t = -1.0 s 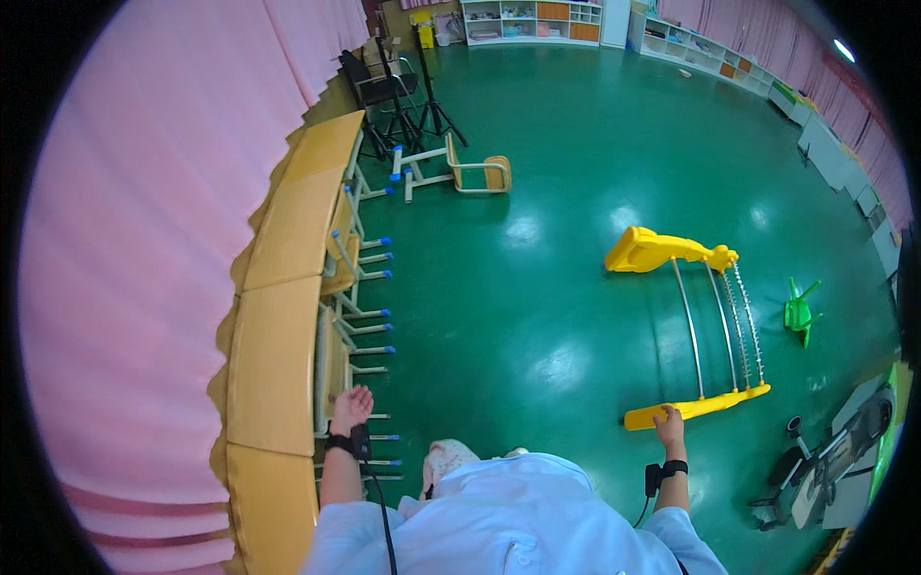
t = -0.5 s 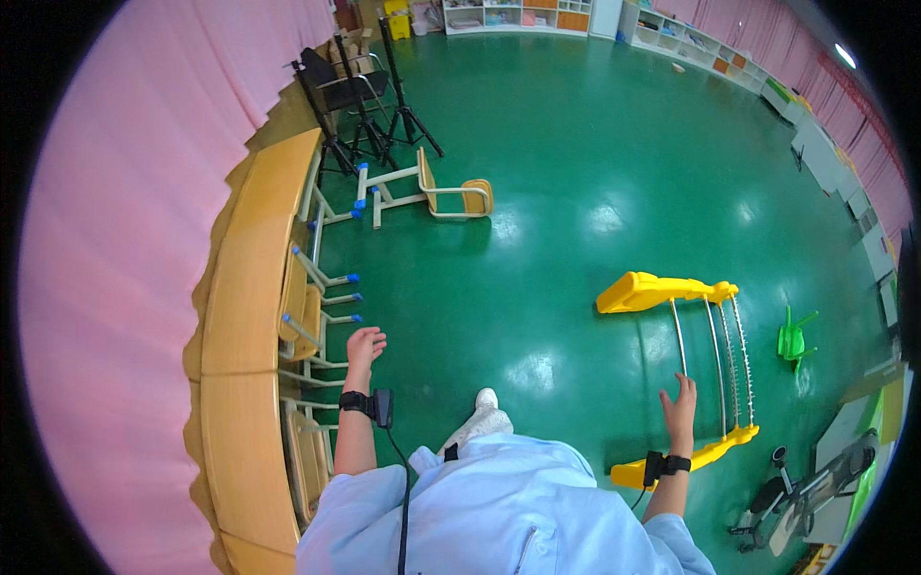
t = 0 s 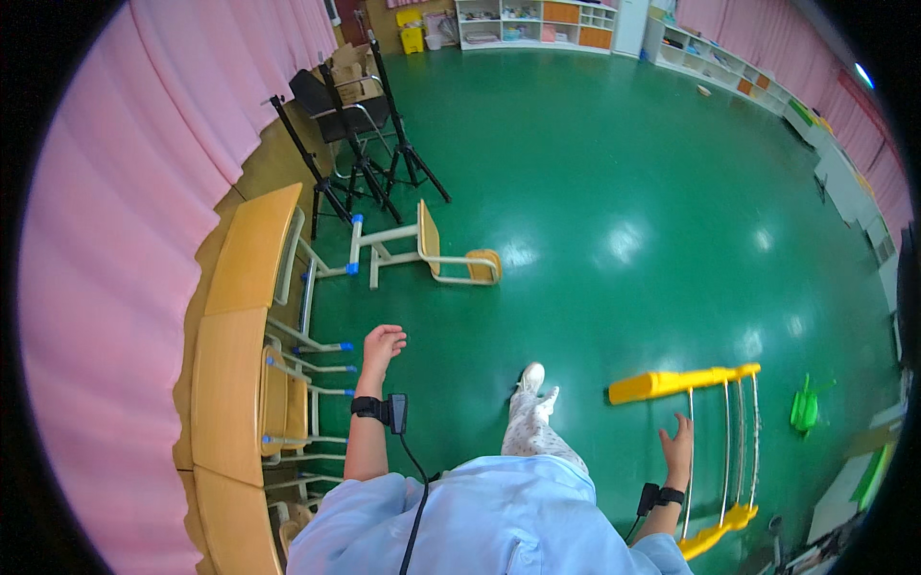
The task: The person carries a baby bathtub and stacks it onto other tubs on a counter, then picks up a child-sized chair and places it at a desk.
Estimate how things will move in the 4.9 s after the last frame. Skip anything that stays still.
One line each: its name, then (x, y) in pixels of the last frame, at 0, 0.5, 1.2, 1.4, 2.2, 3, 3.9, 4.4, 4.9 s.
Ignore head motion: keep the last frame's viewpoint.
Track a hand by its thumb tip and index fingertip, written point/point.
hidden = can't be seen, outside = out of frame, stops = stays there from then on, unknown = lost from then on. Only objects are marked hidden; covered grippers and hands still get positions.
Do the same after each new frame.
wooden chair with gray metal frame: (427, 244) (427, 244) (427, 244) (427, 244) (422, 239) (421, 221) (368, 253) (321, 256) (310, 263)
left hand: (394, 329)/(396, 324) (426, 235)/(416, 223) (474, 272)/(469, 275) (500, 284)/(495, 296) (495, 255)/(493, 269) (458, 243)/(464, 242) (393, 281)/(398, 278) (337, 311)/(345, 297) (305, 311)/(323, 298)
right hand: (666, 433)/(682, 414) (658, 250)/(665, 233) (606, 157)/(599, 148) (593, 152)/(585, 147) (552, 162)/(548, 164) (491, 192)/(486, 192) (406, 200)/(407, 202) (343, 208)/(326, 215) (316, 212)/(302, 222)

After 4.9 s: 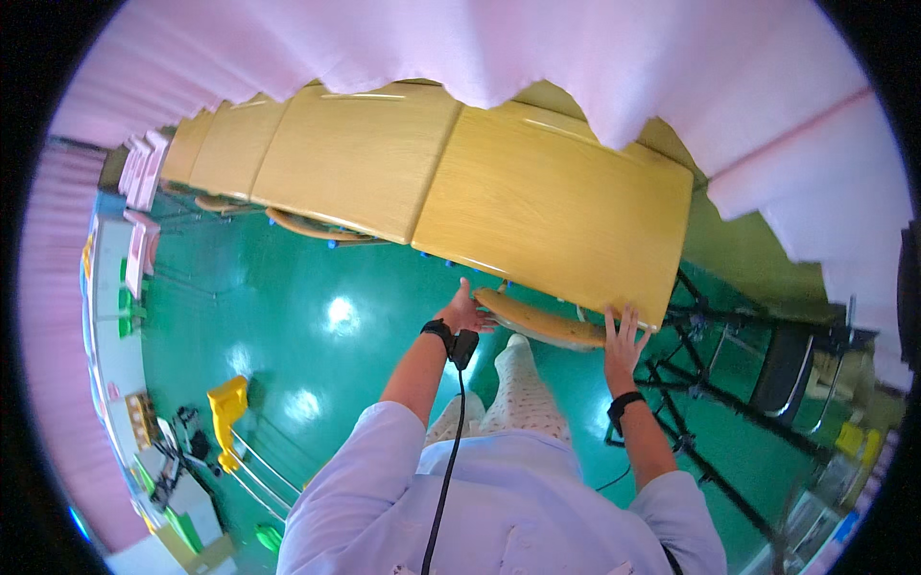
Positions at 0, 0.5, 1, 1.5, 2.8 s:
wooden chair with gray metal frame: (540, 310) (511, 304) hidden hidden hidden
left hand: (467, 283)/(492, 306) (304, 402)/(299, 394) (308, 472)/(291, 468) (274, 460)/(260, 464) (172, 405)/(171, 407)
right hand: (621, 345)/(616, 317) (548, 329)/(542, 288) (341, 322)/(310, 291) (259, 322)/(238, 302) (154, 299)/(150, 293)

